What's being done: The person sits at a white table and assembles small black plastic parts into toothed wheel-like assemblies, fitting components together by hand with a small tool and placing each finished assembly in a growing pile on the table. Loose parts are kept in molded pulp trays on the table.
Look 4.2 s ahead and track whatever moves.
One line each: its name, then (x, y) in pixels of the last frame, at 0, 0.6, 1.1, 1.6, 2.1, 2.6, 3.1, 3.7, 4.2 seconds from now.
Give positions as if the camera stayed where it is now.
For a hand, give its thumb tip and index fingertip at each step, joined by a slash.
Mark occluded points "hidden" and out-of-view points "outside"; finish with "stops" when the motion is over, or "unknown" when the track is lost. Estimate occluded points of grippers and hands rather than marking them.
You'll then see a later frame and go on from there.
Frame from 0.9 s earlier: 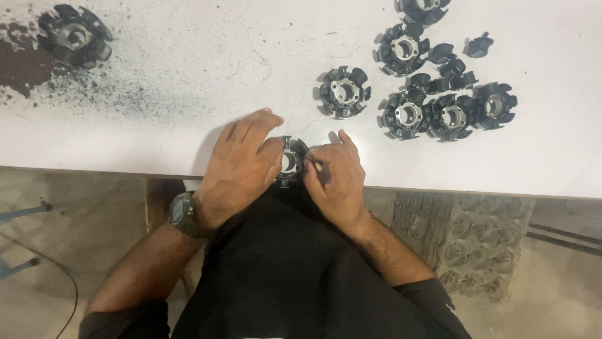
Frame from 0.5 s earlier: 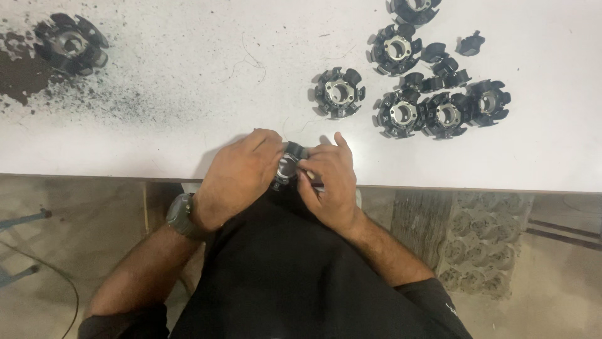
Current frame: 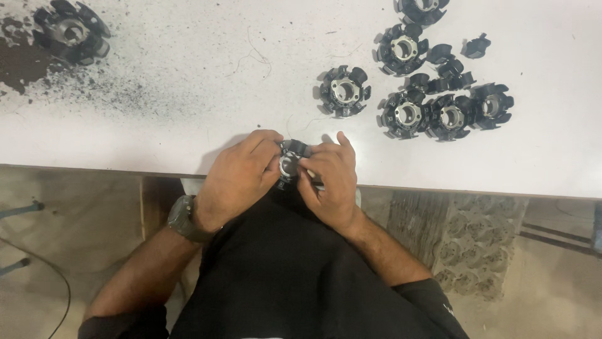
black toothed wheel with metal hub: (288, 164) (295, 160) (347, 97) (353, 98) stops
black toothed wheel with metal hub: (71, 33) (71, 33) (123, 65) (298, 162) (293, 161) (298, 157) (293, 157) stops
small hand tool: (316, 183) (321, 169) (365, 112) (328, 161) (326, 161) (327, 172) (319, 173) (321, 171) (315, 169)
left hand: (278, 160)/(277, 151) (268, 156)/(266, 155) (158, 98)/(53, 14) (306, 195)/(296, 145) (260, 166)/(252, 164) (299, 161)/(300, 141) (295, 160)/(294, 151) stops
right hand: (302, 169)/(303, 162) (313, 157)/(312, 151) (359, 112)/(365, 107) (325, 162)/(333, 155) (317, 158)/(322, 151) (317, 167)/(323, 158) (311, 167)/(315, 159) stops

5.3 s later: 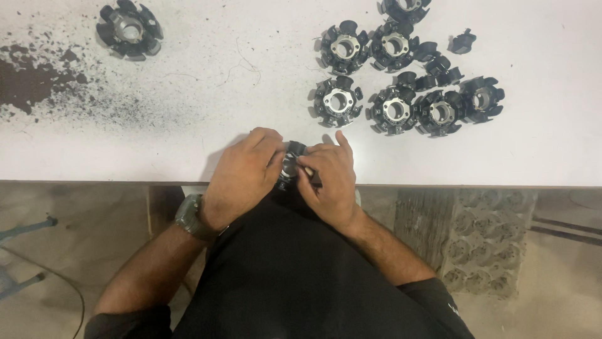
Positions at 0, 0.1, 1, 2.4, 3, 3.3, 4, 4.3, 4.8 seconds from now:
black toothed wheel with metal hub: (290, 166) (289, 165) (331, 135) (346, 111) stops
black toothed wheel with metal hub: (130, 30) (130, 30) (125, 23) (296, 171) (290, 173) (295, 169) stops
small hand tool: (313, 177) (313, 177) (349, 138) (329, 174) (324, 168) (327, 186) (319, 186) stops
left hand: (281, 156)/(279, 147) (279, 158)/(278, 149) (169, 32)/outside (305, 196)/(293, 153) (258, 192)/(250, 176) (299, 180)/(297, 161) (296, 179)/(294, 170) (294, 170)/(290, 167) (290, 167)/(289, 166)
right hand: (300, 168)/(303, 160) (299, 168)/(302, 160) (340, 133)/(341, 127) (319, 170)/(324, 162) (312, 166)/(318, 158) (314, 177)/(319, 168) (310, 178)/(312, 170) (310, 178)/(312, 169) (308, 174)/(308, 169)

